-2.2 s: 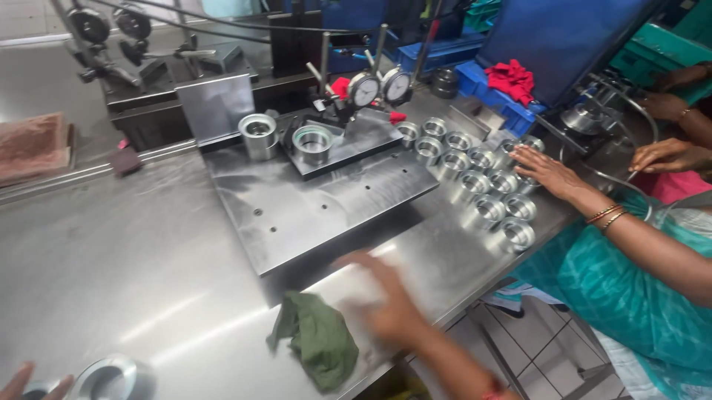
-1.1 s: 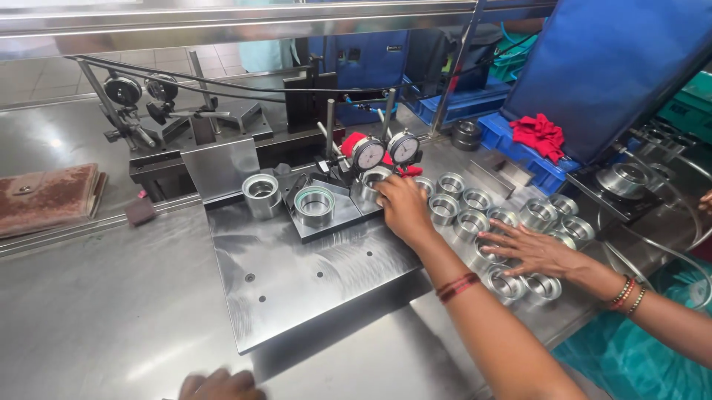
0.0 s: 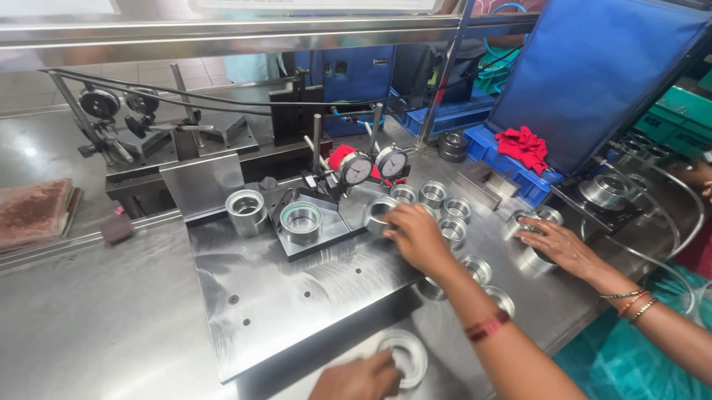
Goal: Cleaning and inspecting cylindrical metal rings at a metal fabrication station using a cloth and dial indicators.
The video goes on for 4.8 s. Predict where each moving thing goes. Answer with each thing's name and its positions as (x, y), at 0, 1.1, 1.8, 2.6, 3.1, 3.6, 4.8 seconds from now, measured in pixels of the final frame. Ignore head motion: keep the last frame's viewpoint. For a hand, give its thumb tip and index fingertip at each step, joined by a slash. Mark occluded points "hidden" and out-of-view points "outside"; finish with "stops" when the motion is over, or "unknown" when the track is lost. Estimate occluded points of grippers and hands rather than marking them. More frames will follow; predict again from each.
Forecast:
steel ring: (382, 214) (403, 275) (371, 358) (371, 358) hidden hidden hidden
steel ring: (497, 302) (429, 243) (369, 197) (413, 379) hidden hidden hidden
steel ring: (475, 270) hidden (471, 272) (371, 206) (356, 192) (383, 246) (379, 339)
steel ring: (431, 287) (431, 287) (431, 287) (436, 278) (438, 273) (464, 255) (391, 252)
steel ring: hidden hidden hidden (479, 245) (479, 245) (479, 245) (477, 274)
left hand: (383, 381)/(387, 375) (381, 299)/(390, 289) (389, 259)/(386, 234) (404, 388)/(402, 386) (374, 327)/(364, 310) (378, 270)/(380, 259) (383, 279)/(395, 270)
right hand: (386, 233)/(385, 223) (431, 253)/(434, 238) (464, 279)/(466, 261) (374, 228)/(372, 217) (437, 280)/(437, 262) (456, 269)/(460, 259) (472, 286)/(477, 275)

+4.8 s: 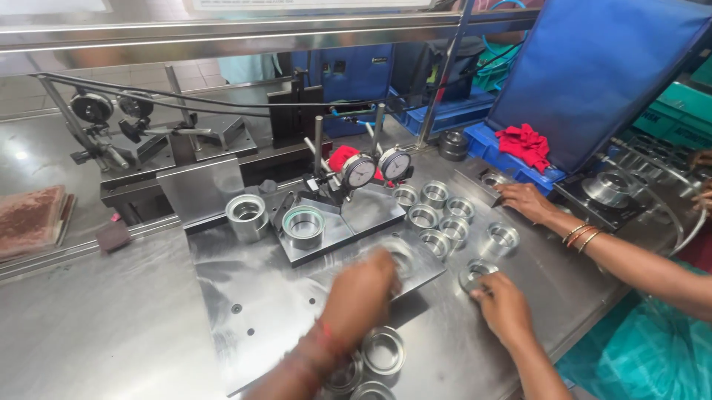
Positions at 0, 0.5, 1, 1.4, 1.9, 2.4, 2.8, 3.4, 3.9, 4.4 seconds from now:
steel ring: (383, 350) (383, 350) (381, 348) (349, 366) (306, 373) stops
steel ring: (392, 261) (414, 386) (402, 396) (392, 394) (386, 382) stops
steel ring: (478, 278) (362, 209) (364, 202) (364, 202) (364, 205) (396, 331) (382, 346) stops
steel ring: (501, 239) (501, 239) (501, 239) (485, 291) (473, 267) (369, 195) (365, 196) (451, 365) (432, 377) (432, 377)
steel ring: hidden hidden hidden (486, 247) (486, 247) (486, 247) (476, 256) (376, 217) (357, 198) (394, 255)
steel ring: hidden hidden hidden hidden hidden hidden (503, 236) (503, 236) (491, 249) (480, 261)
left hand: (383, 288)/(395, 278) outside (392, 396)/(384, 391) outside/(374, 399) (376, 232)/(371, 220) (403, 359)/(396, 348) (400, 247)/(390, 223) (442, 383)/(435, 382) (415, 301)/(407, 287) (393, 277)/(393, 274)
right hand: (474, 290)/(479, 278) (365, 227)/(364, 215) (460, 247)/(456, 239) (472, 306)/(476, 293) (464, 290)/(472, 278) (379, 213)/(371, 202) (470, 269)/(476, 255) (378, 238)/(380, 226) (452, 249)/(434, 242) (471, 280)/(478, 273)

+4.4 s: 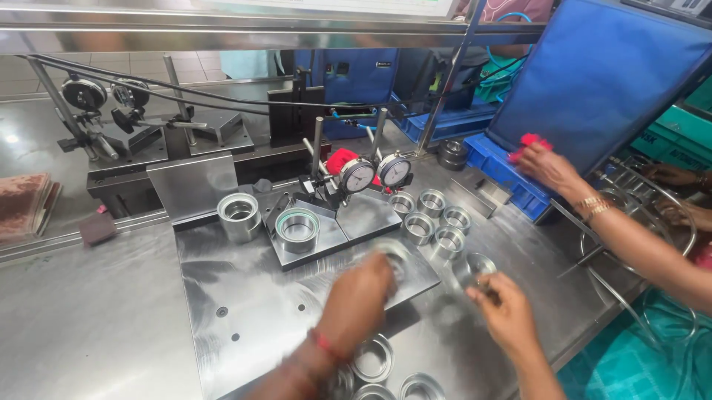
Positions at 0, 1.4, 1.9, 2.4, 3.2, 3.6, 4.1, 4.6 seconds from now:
steel ring: (373, 395) (373, 395) (373, 395) (373, 395) outside outside stops
steel ring: (372, 358) (372, 358) (372, 358) (372, 358) outside outside stops
steel ring: (389, 264) (366, 350) stops
steel ring: (476, 274) (399, 327) (414, 347) (414, 347) outside outside stops
steel ring: hidden (388, 230) (384, 242) (457, 357) outside outside stops
left hand: (387, 289)/(388, 286) (375, 369)/(378, 355) unknown
right hand: (467, 295)/(475, 288) (395, 251)/(396, 237) (384, 265)/(392, 252) (452, 373)/(458, 360) outside outside outside outside

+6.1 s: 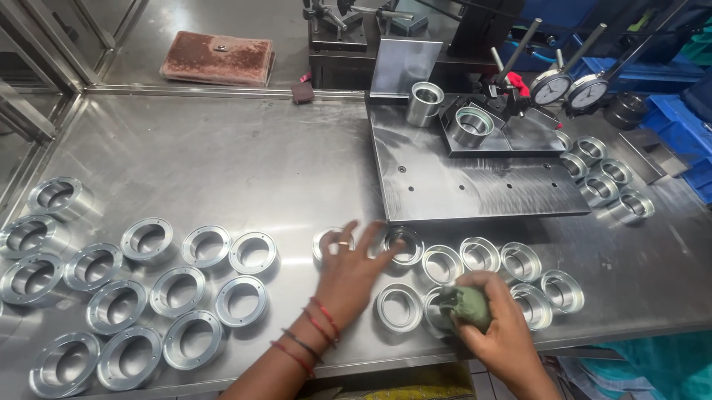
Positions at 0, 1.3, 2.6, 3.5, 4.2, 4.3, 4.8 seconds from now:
green cloth: (467, 308) (455, 310) (414, 301) (489, 321) (498, 313) (499, 319) (443, 295)
steel ring: (398, 308) (398, 308) (402, 308) (448, 292) (399, 280) (392, 257) (390, 243)
steel ring: (403, 246) (415, 289) (337, 290) stops
steel ring: (442, 266) (442, 266) (442, 266) (442, 266) (442, 266) (442, 266) (427, 298)
left hand: (365, 271)/(393, 244) (390, 304)/(402, 298) (420, 335)/(414, 320) (420, 310)/(433, 300) (413, 300)/(407, 258) (400, 286)/(420, 258) (435, 309)/(430, 301)
right hand: (457, 318)/(463, 283) (436, 313)/(423, 290) (437, 322)/(420, 284) (469, 322)/(452, 295) (484, 322)/(498, 285) (492, 328)/(500, 294) (458, 314)/(455, 271)

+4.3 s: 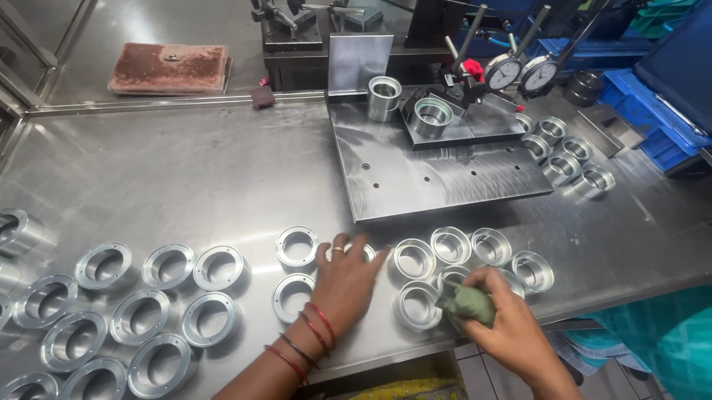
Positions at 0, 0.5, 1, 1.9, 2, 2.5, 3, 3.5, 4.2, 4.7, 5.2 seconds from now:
green cloth: (468, 306) (410, 289) (399, 298) (442, 317) (461, 297) (490, 308) (488, 327) (485, 349) (524, 283) (501, 276) (454, 313)
steel ring: (418, 306) (418, 306) (418, 306) (418, 306) (418, 306) (418, 300) (443, 318) (458, 295) (430, 295) (395, 252) (395, 252)
steel ring: (452, 281) (452, 281) (452, 281) (452, 281) (452, 281) (452, 281) (452, 281) (452, 281) (452, 281) (452, 281) (445, 313)
steel ring: (413, 260) (392, 295) (386, 311) (382, 294) (379, 303) (351, 296) stops
left hand: (370, 284)/(387, 253) (400, 305)/(397, 297) (406, 335)/(402, 314) (401, 300)/(394, 257) (401, 328)/(389, 279) (424, 326)/(420, 307) (440, 354)/(425, 341) (427, 313)/(437, 303) (408, 260)/(459, 250) (430, 294)/(451, 283) (459, 347)/(447, 331)
right hand: (461, 316)/(467, 281) (425, 306)/(417, 265) (401, 314)/(380, 283) (424, 328)/(424, 284) (448, 317)/(452, 274) (488, 319)/(480, 280) (432, 315)/(422, 279) (470, 323)/(453, 298) (502, 290)/(512, 245) (497, 290)/(504, 254) (450, 314)/(436, 293)

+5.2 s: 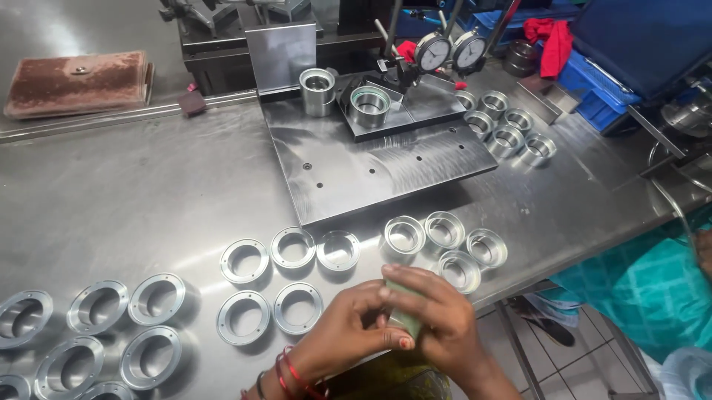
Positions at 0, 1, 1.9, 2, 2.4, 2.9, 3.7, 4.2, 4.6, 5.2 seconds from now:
green cloth: (405, 309) (445, 316) (455, 261) (456, 262) (426, 291) (425, 309) (450, 324) (484, 252) (488, 255) (449, 287)
steel ring: (395, 311) (402, 282) (368, 289) (364, 290) (351, 293) stops
steel ring: (404, 237) (404, 237) (404, 237) (406, 239) (415, 294) (410, 308) (394, 277) (417, 284) (386, 230) (386, 230)
steel ring: (444, 231) (444, 231) (444, 231) (444, 231) (444, 231) (444, 231) (444, 231) (444, 231) (449, 233) (431, 303)
left hand: (410, 344)/(400, 328) (365, 300)/(384, 247) (387, 287)/(391, 276) (392, 263)/(394, 257) (426, 306)/(427, 293) (414, 334)/(399, 320) (364, 255)/(405, 230) (437, 306)/(429, 253) (441, 248)/(442, 244) (428, 338)/(417, 321)
right hand: (403, 309)/(383, 292) (430, 327)/(429, 285) (452, 271)/(455, 247) (457, 271)/(456, 245) (434, 304)/(426, 267) (404, 305)/(390, 272) (425, 324)/(428, 297) (472, 269)/(486, 233) (502, 274)/(505, 252) (427, 304)/(411, 270)

